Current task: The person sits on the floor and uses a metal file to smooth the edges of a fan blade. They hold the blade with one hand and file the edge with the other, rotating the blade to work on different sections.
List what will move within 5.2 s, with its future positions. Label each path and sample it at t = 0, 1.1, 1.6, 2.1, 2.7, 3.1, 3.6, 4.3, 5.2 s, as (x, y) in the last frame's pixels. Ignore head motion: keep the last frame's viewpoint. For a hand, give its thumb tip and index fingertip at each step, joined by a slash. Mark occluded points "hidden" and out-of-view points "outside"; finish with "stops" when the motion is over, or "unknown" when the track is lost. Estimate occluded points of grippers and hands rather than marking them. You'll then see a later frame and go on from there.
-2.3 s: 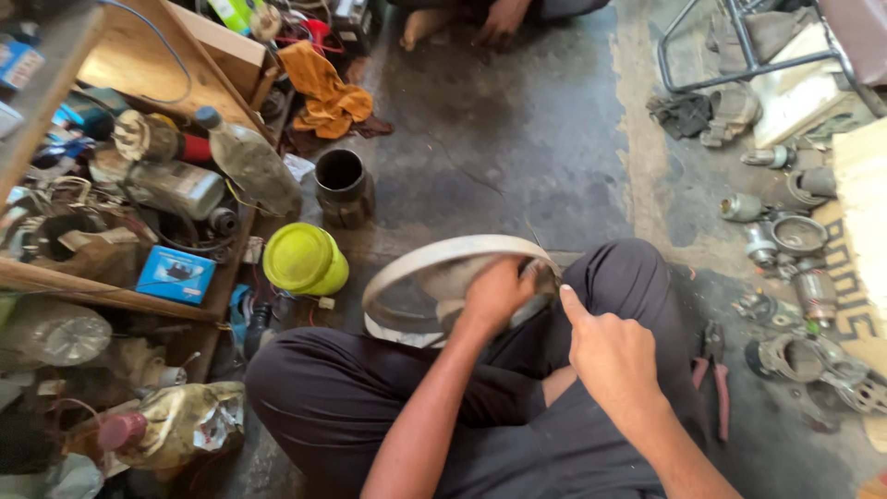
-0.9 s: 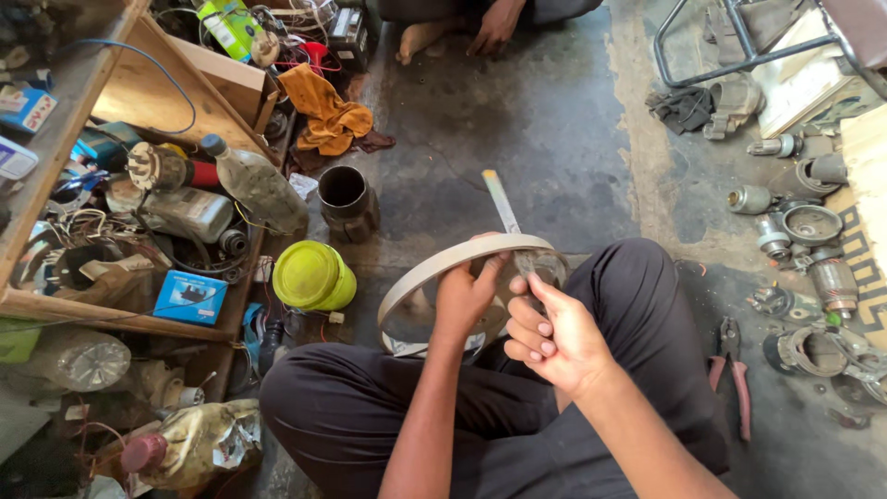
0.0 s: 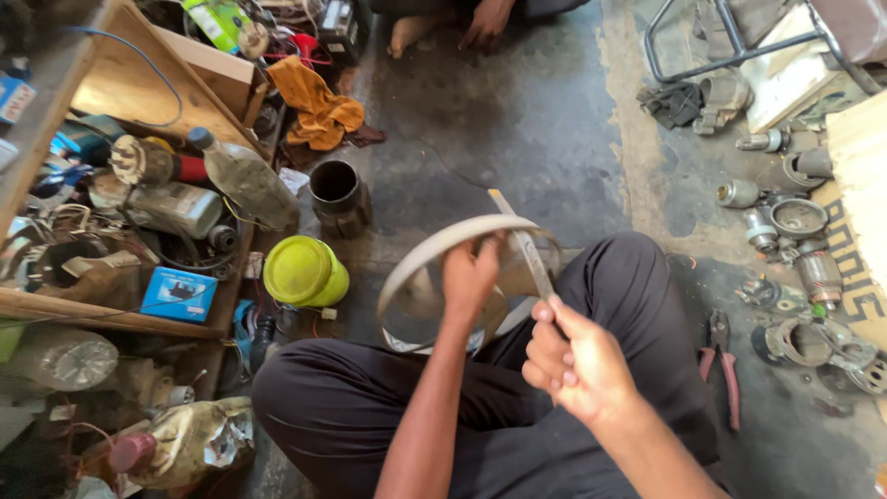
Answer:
thin flat metal file: (528, 254) (546, 233) (539, 229) (531, 226) (526, 250) (528, 239) (528, 251) (535, 233) (518, 252)
left hand: (500, 232)/(500, 227) (531, 270)/(532, 258) (522, 263)/(518, 247) (513, 255)/(507, 236) (501, 242)/(494, 233) (505, 246)/(504, 236) (503, 243)/(495, 235) (521, 257)/(511, 240) (486, 226)/(488, 220)
right hand: (557, 296)/(548, 318) (563, 270)/(552, 286) (559, 273)/(548, 290) (552, 273)/(541, 291) (558, 307)/(547, 329) (555, 293)/(543, 312) (557, 302)/(544, 324) (551, 282)/(539, 298) (549, 302)/(540, 323)

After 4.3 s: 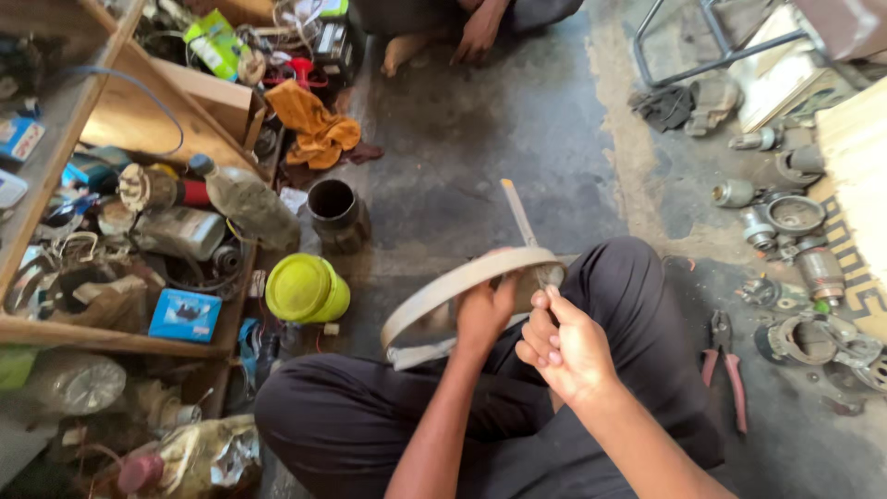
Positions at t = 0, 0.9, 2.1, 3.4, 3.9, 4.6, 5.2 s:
grey ring-rimmed fan blade: (471, 305) (452, 294) (460, 305) (453, 303) (463, 313) (462, 296) (464, 293)
thin flat metal file: (531, 241) (515, 261) (526, 240) (514, 246) (541, 250) (536, 248) (573, 291)
left hand: (518, 265)/(508, 249) (483, 237)/(485, 230) (517, 268)/(510, 259) (501, 257)/(494, 248) (520, 271)/(515, 257) (522, 241)/(518, 238) (521, 235)/(515, 232)
right hand: (550, 290)/(538, 305) (548, 309)/(540, 330) (550, 285)/(544, 301) (543, 292)/(536, 311) (551, 288)/(546, 300) (560, 280)/(565, 271) (637, 362)/(606, 320)

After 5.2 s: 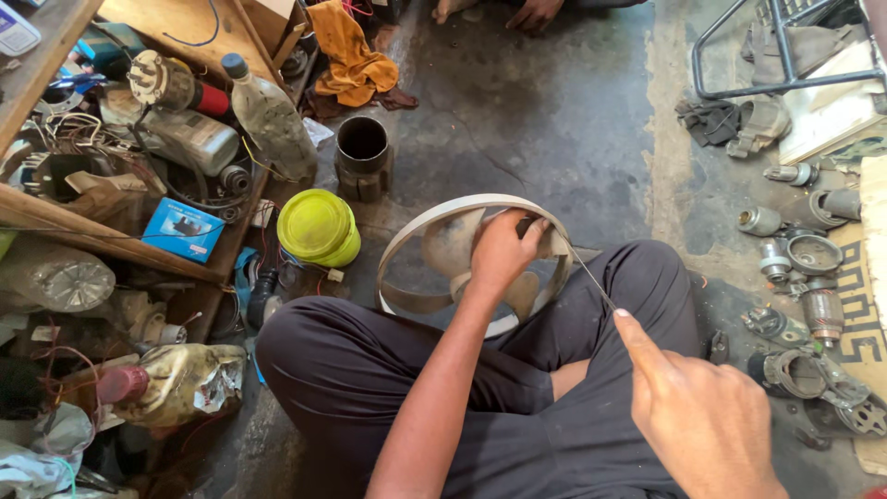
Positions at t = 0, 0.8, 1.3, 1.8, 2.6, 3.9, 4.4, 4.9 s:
grey ring-rimmed fan blade: (474, 266) (470, 268) (473, 271) (467, 274) (459, 272) stops
thin flat metal file: (596, 284) (564, 247) (573, 262) (565, 265) (567, 285) (553, 262) (551, 268) (551, 279)
left hand: (545, 219)/(538, 215) (558, 224)/(541, 221) (569, 241)/(553, 238) (561, 248)/(541, 240) (550, 242)/(531, 241) (543, 236)/(524, 233) stops
right hand: (646, 365)/(624, 319) (591, 294)/(577, 263) (598, 307)/(580, 270) (588, 313)/(575, 277) (604, 356)/(584, 312) (575, 320)/(560, 276) (574, 334)/(560, 284) (577, 348)/(559, 297)

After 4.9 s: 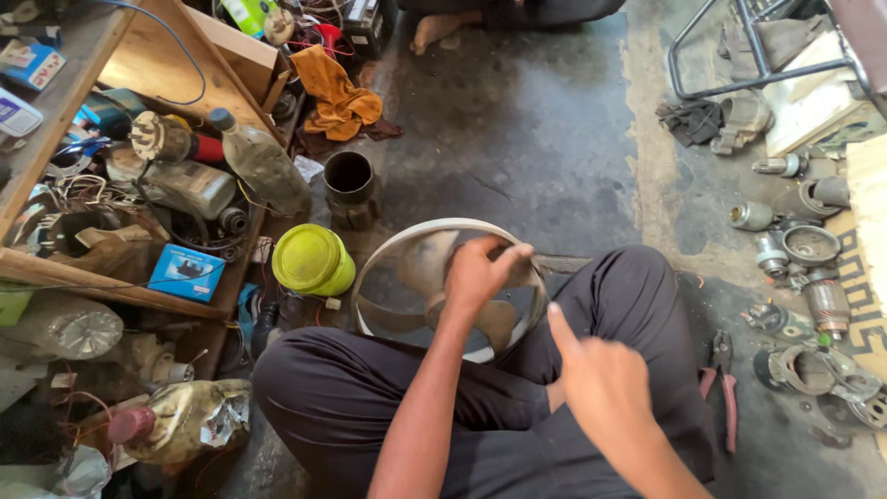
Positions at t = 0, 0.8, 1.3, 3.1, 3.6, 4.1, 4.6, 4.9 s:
grey ring-rimmed fan blade: (448, 291) (451, 295) (451, 293) (447, 294) (448, 296) (461, 288) stops
thin flat metal file: (545, 291) (541, 271) (541, 269) (566, 324) (570, 333) (550, 270) (562, 267) (552, 259)
left hand: (530, 248)/(513, 247) (546, 268)/(524, 262) (545, 262)/(521, 257) (527, 249)/(505, 246) (530, 252)/(510, 249) (520, 232)/(510, 231) (534, 232)/(525, 232) (527, 224)/(520, 225)
right hand: (577, 359)/(554, 308) (566, 326)/(549, 284) (569, 328)/(551, 284) (833, 498)/(862, 335) (657, 431)/(655, 325) (565, 336)/(579, 294) (606, 338)/(579, 291) (585, 313)/(563, 274)

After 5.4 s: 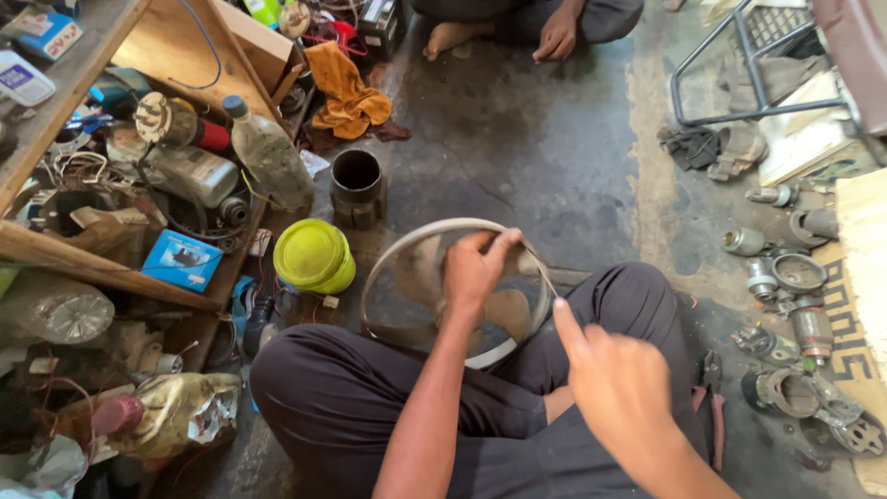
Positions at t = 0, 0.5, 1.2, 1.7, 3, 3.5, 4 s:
thin flat metal file: (546, 280) (544, 290) (537, 274) (535, 286) (533, 298) stops
left hand: (519, 233)/(510, 234) (515, 238)/(508, 240) (527, 258)/(518, 255) (517, 253)/(509, 250) (504, 242)/(497, 243) (513, 251)/(505, 250) (515, 253)/(505, 252)
right hand: (584, 354)/(563, 306) (583, 367)/(560, 313) (557, 327)/(548, 286) (552, 350)/(541, 306) (554, 390)/(549, 325) (560, 380)/(544, 329) (561, 370)/(546, 317)

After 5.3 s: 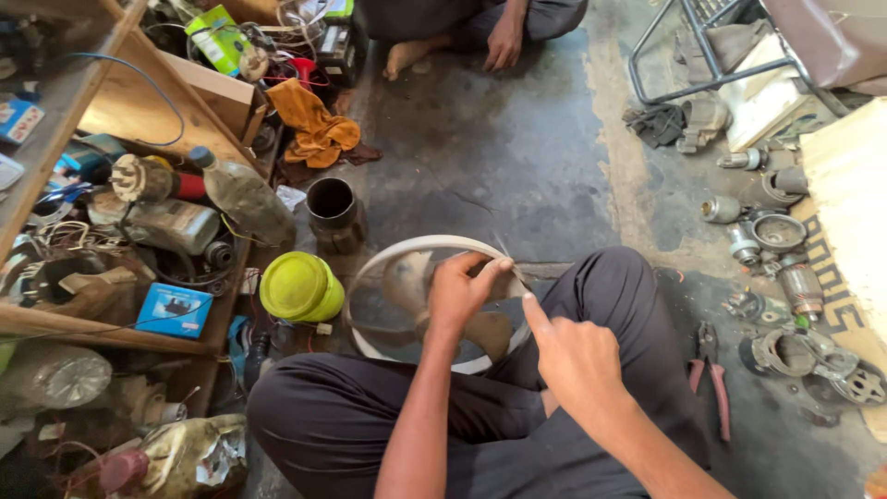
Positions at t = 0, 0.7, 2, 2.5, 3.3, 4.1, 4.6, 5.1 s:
thin flat metal file: (521, 281) (521, 300) (522, 284) (526, 286) (523, 285) (527, 305) (530, 297) (525, 292)
left hand: (514, 264)/(503, 260) (486, 245)/(479, 248) (501, 254)/(488, 254) (505, 255)/(495, 257) (510, 263)/(499, 263) (496, 255)/(487, 257) (505, 258)/(495, 260) (507, 258)/(495, 260)
right hand: (549, 334)/(528, 293) (565, 378)/(537, 322) (553, 336)/(533, 297) (560, 342)/(539, 305) (550, 336)/(531, 296) (561, 388)/(542, 330) (572, 365)/(546, 319) (556, 341)/(538, 305)

